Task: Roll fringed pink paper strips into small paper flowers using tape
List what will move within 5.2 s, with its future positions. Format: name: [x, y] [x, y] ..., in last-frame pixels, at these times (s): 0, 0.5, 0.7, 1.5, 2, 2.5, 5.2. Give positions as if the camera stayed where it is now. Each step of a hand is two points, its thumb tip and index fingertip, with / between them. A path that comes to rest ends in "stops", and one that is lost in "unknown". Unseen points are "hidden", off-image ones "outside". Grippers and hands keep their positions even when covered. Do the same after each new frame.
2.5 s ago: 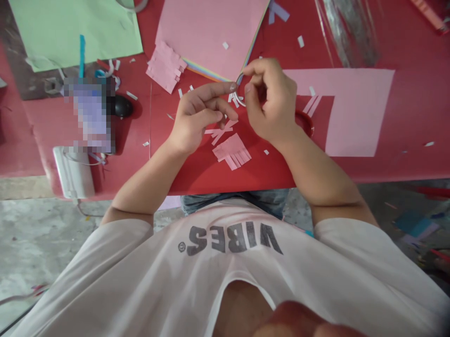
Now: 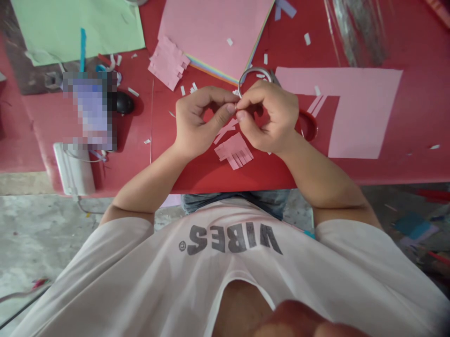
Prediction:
fringed pink paper piece: [235, 152] [235, 152] [235, 152] [243, 130] [230, 107] [227, 107] [220, 104]
left hand: [233, 106]/[235, 102] [244, 145]/[245, 125] [236, 148]/[242, 129] [240, 121]/[239, 116] [223, 95]/[225, 85] [239, 116]/[230, 90] [229, 99]/[216, 85]
right hand: [242, 114]/[238, 112] [270, 66]/[262, 74] [272, 62]/[264, 68] [265, 77]/[262, 59] [242, 94]/[251, 73] [238, 99]/[247, 76] [235, 112]/[234, 89]

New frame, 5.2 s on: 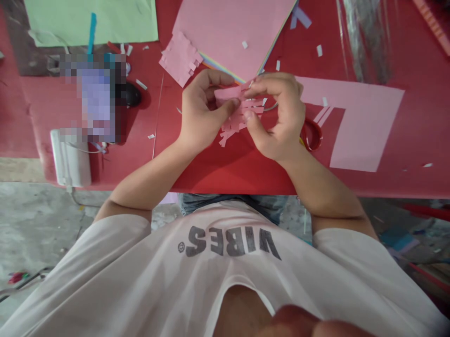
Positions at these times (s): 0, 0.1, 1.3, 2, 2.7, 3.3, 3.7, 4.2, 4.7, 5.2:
fringed pink paper piece: [238, 105] [239, 106] [235, 108] [237, 113] stops
left hand: [244, 101]/[231, 86] [246, 105]/[233, 85] [250, 110]/[244, 93] [247, 110]/[245, 103] [247, 110]/[244, 103] [248, 109]/[248, 102] [239, 111]/[246, 101] [239, 120]/[252, 108] [246, 114]/[252, 113] [245, 116]/[250, 113]
right hand: [248, 115]/[249, 92] [252, 109]/[252, 92] [251, 113]/[244, 104] [247, 114]/[248, 110] [252, 117]/[253, 103] [250, 116]/[249, 107] [243, 118]/[244, 108] [236, 120]/[247, 114] [241, 121]/[249, 115] [244, 119]/[249, 113]

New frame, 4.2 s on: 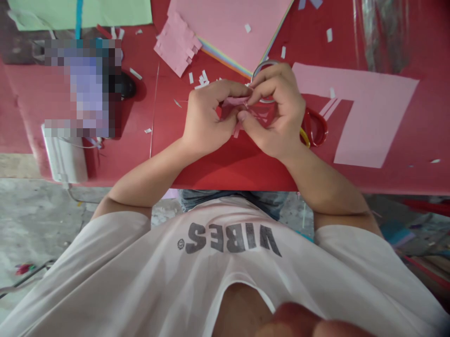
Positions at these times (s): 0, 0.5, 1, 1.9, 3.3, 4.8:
fringed pink paper piece: [240, 106] [240, 106] [238, 105] [242, 110] [239, 71] [240, 71]
left hand: [240, 112]/[254, 98] [248, 106]/[254, 105] [247, 108]/[252, 104] [253, 108]/[247, 109] [232, 76]/[239, 73] [239, 84]/[243, 80]
right hand: [237, 113]/[249, 106] [243, 113]/[251, 106] [246, 111]/[251, 104] [249, 102]/[252, 104] [247, 95]/[251, 102] [255, 95]/[247, 81]

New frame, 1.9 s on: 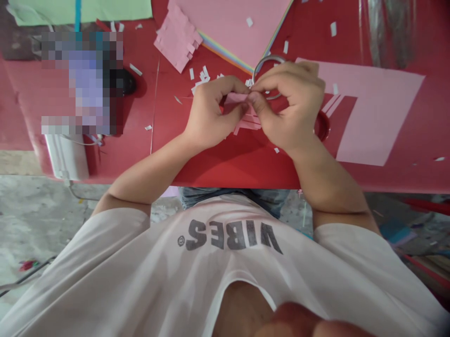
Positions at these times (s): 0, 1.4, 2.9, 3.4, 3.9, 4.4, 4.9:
fringed pink paper piece: [243, 106] [241, 65] [242, 65] [242, 66] [236, 62] [230, 53] [246, 76]
thin white tape roll: [271, 78] [271, 78] [271, 78] [271, 78] [271, 78] [267, 78] [280, 55]
left hand: [255, 104]/[248, 105] [233, 71]/[241, 67] [241, 78]/[245, 74] [244, 79]/[242, 83] [233, 73]/[237, 71] [228, 67]/[235, 66] [239, 86]/[247, 79]
right hand: [251, 97]/[254, 99] [249, 90]/[253, 98] [257, 90]/[249, 76] [257, 88]/[247, 79] [247, 95]/[261, 56] [280, 68]/[277, 66] [276, 77]/[265, 76]

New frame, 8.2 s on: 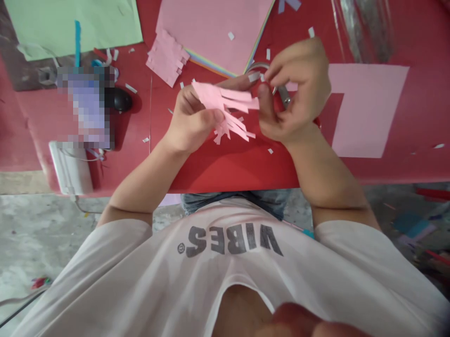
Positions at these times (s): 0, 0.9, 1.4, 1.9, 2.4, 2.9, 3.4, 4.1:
fringed pink paper piece: hidden [235, 120] [231, 116] [226, 110] [223, 108] [230, 116] [243, 134] [201, 93]
right hand: [254, 90]/[260, 89] [251, 96]/[261, 101] [250, 96]/[257, 95] [264, 91]/[269, 86] [268, 82]/[253, 71] [264, 79]/[258, 83] [265, 88]/[257, 81] [251, 97]/[242, 77]

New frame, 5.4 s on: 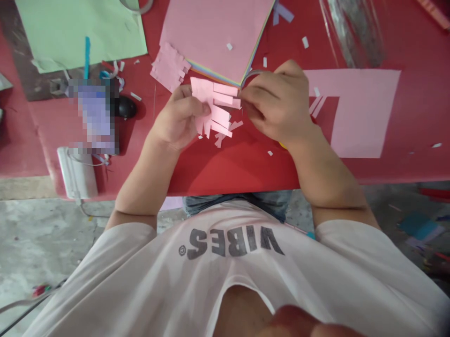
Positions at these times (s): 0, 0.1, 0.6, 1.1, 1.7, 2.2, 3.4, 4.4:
fringed pink paper piece: [214, 106] [214, 108] [221, 126] [213, 103] [216, 107] [217, 102] [218, 89] [223, 93]
left hand: [207, 107]/[215, 96] [209, 108]/[219, 105] [215, 132]/[220, 125] [210, 107]/[213, 96] [210, 109]/[215, 104] unknown
right hand: [243, 106]/[235, 100] [241, 110]/[234, 106] [242, 111]/[253, 105] [244, 100]/[249, 99] [246, 108]/[233, 106] [247, 104]/[241, 102] [232, 115]/[225, 112] [230, 113]/[232, 119]

